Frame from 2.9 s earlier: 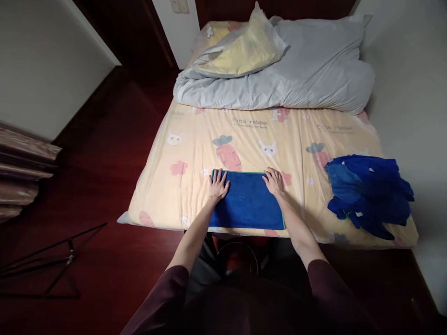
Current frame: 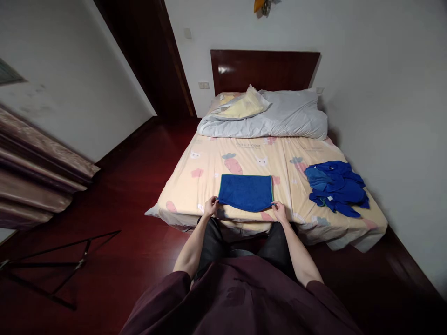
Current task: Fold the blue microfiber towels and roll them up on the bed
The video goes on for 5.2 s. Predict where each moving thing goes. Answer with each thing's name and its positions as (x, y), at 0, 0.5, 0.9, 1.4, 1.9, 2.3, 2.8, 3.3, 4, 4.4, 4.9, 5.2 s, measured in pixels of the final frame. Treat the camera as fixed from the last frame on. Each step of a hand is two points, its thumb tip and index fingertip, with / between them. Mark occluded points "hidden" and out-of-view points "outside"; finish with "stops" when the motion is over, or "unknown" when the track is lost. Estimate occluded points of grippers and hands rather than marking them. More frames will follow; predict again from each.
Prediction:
left hand: (219, 199)/(219, 200) (218, 202)/(217, 203) (215, 206)/(214, 206) (215, 207)/(213, 207) (224, 219)/(225, 209) (219, 214)/(223, 207) (215, 210)/(218, 207) (214, 207)/(214, 206) (214, 206)/(214, 204) (223, 212)/(226, 206) (219, 209)/(225, 204) (216, 209)/(221, 204)
right hand: (273, 206)/(271, 204) (274, 206)/(275, 206) (274, 207)/(276, 209) (274, 208)/(276, 209) (267, 217)/(263, 209) (270, 214)/(266, 206) (273, 210)/(270, 207) (272, 208)/(276, 211) (274, 210)/(275, 210) (269, 215)/(265, 208) (272, 212)/(268, 206) (274, 211)/(269, 206)

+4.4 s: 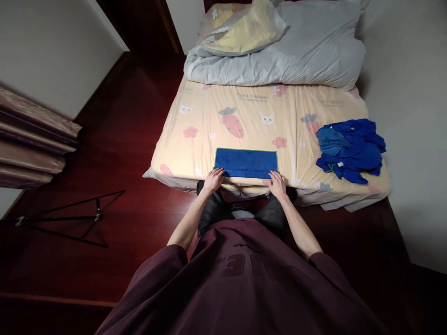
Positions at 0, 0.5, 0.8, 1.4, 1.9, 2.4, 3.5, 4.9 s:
left hand: (223, 177)/(225, 171) (218, 174)/(225, 169) (215, 173)/(221, 169) (214, 167)/(214, 165) (213, 170)/(214, 168) (214, 171)/(215, 165) (222, 173)/(226, 169) (227, 169)/(229, 162)
right hand: (272, 181)/(268, 174) (275, 178)/(271, 171) (277, 177)/(272, 172) (277, 172)/(277, 171) (277, 170)/(276, 170) (279, 169)/(277, 168) (270, 175)/(268, 171) (267, 172)/(268, 166)

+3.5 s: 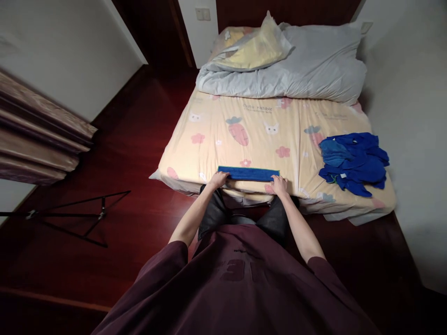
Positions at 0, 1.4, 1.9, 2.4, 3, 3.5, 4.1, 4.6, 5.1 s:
blue towel with green trim: (249, 174) (249, 177) (249, 177) (247, 177) (247, 177) (225, 155) (175, 134) stops
left hand: (225, 178)/(230, 175) (231, 175)/(233, 168) (223, 178)/(227, 168) (237, 190)/(235, 188) (229, 164)/(229, 167) (218, 132)/(220, 133) (170, 114)/(169, 111) (174, 118)/(172, 113) (173, 119)/(171, 114)
right hand: (272, 182)/(270, 178) (270, 179)/(271, 174) (262, 182)/(261, 175) (264, 181)/(262, 174) (262, 184)/(261, 177) (227, 172)/(230, 167) (172, 141)/(178, 139) stops

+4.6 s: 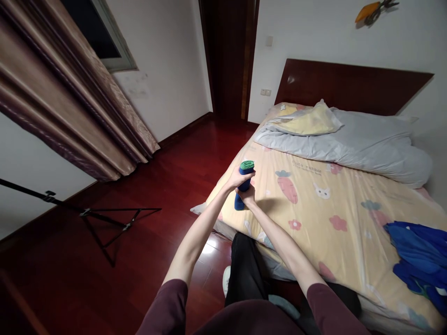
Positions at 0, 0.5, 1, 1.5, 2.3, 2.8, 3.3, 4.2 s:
plain royal blue towel: hidden hidden hidden hidden hidden outside outside (395, 321)
left hand: (256, 175)/(253, 170) (256, 176)/(253, 170) (255, 175)/(242, 153) (237, 188)/(231, 177) (258, 194)/(261, 188) unknown
right hand: (236, 188)/(241, 187) (236, 188)/(242, 187) (235, 189)/(249, 177) (245, 209)/(255, 195) (392, 329)/(388, 328) outside outside (365, 330)/(352, 327)

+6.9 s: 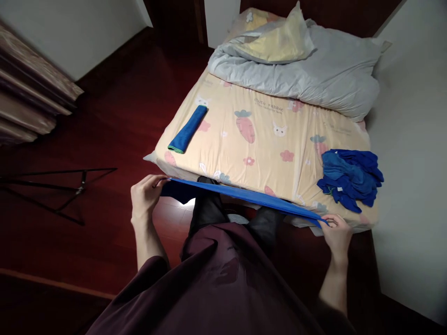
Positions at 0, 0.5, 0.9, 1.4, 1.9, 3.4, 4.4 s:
plain royal blue towel: (242, 195) (247, 210) (262, 161) (260, 151) (252, 165) stops
left hand: (167, 179)/(167, 178) (163, 182)/(167, 179) (181, 119)/(185, 117) (193, 146)/(200, 146) (195, 169)/(197, 169) (232, 167)/(235, 158) (267, 180)/(270, 171)
right hand: (319, 217)/(322, 220) (334, 219)/(333, 220) (351, 167)/(349, 167) (318, 182)/(316, 180) (297, 199)/(295, 199) (269, 172)/(274, 166) (287, 177)/(292, 171)

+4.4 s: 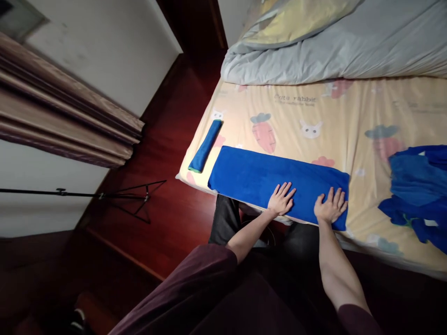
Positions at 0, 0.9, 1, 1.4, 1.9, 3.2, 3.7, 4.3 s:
left hand: (292, 200)/(296, 188) (224, 178)/(221, 168) (220, 178)/(218, 169) (221, 175)/(218, 169) stops
right hand: (323, 197)/(331, 187) (322, 196)/(331, 187) (323, 196)/(331, 187) (324, 197)/(332, 188) (326, 198)/(333, 189) (302, 173)/(308, 165) (328, 177)/(340, 171) (290, 195)/(297, 185)

